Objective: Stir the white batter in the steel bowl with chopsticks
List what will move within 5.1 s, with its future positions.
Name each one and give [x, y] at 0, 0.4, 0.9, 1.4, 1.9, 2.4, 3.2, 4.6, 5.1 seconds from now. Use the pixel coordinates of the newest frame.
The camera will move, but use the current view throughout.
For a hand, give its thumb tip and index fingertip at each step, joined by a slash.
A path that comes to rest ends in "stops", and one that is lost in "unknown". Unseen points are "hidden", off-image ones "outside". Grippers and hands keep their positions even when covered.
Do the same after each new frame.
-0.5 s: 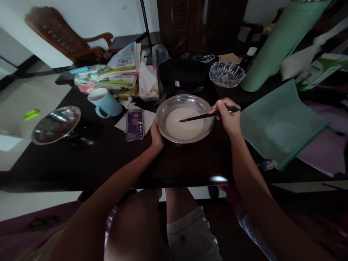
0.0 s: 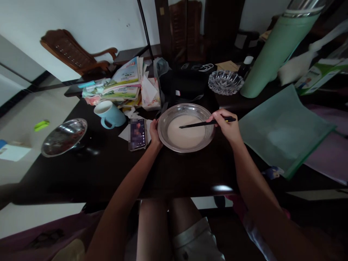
black chopsticks: [208, 123] [208, 126] [208, 127] [204, 129] [212, 128] [216, 124] stops
right hand: [215, 111]/[211, 119] [217, 110]/[213, 119] [217, 112]/[213, 121] [212, 115]/[208, 123] [221, 112]/[215, 121] [225, 108]/[219, 118] stops

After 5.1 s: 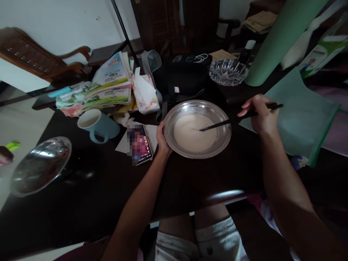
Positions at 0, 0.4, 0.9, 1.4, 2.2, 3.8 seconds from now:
black chopsticks: [235, 117] [236, 117] [240, 121] [232, 125] [229, 125] [245, 118]

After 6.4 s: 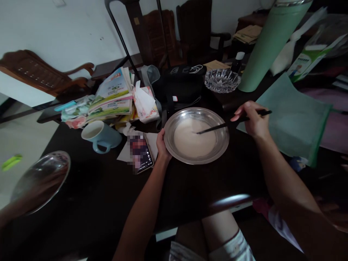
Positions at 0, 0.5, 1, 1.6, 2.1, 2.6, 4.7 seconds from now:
black chopsticks: [234, 123] [235, 127] [228, 129] [224, 124] [232, 124] [235, 128] [225, 130]
right hand: [243, 104]/[234, 114] [244, 103]/[233, 116] [236, 110]/[228, 120] [234, 110]/[226, 118] [241, 104]/[231, 115] [241, 106]/[234, 114] [233, 113]/[228, 120]

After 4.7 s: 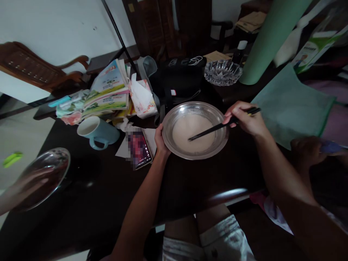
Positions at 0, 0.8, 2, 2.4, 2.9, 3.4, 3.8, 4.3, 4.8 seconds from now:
black chopsticks: [225, 125] [221, 122] [221, 120] [224, 118] [236, 119] [224, 124] [223, 125] [226, 118] [236, 120]
right hand: [233, 106]/[228, 114] [230, 107]/[226, 115] [229, 108]/[225, 115] [231, 106]/[227, 113] [241, 98]/[233, 111] [230, 108]/[225, 116] [230, 108]/[225, 116] [233, 104]/[228, 112] [242, 99]/[234, 112]

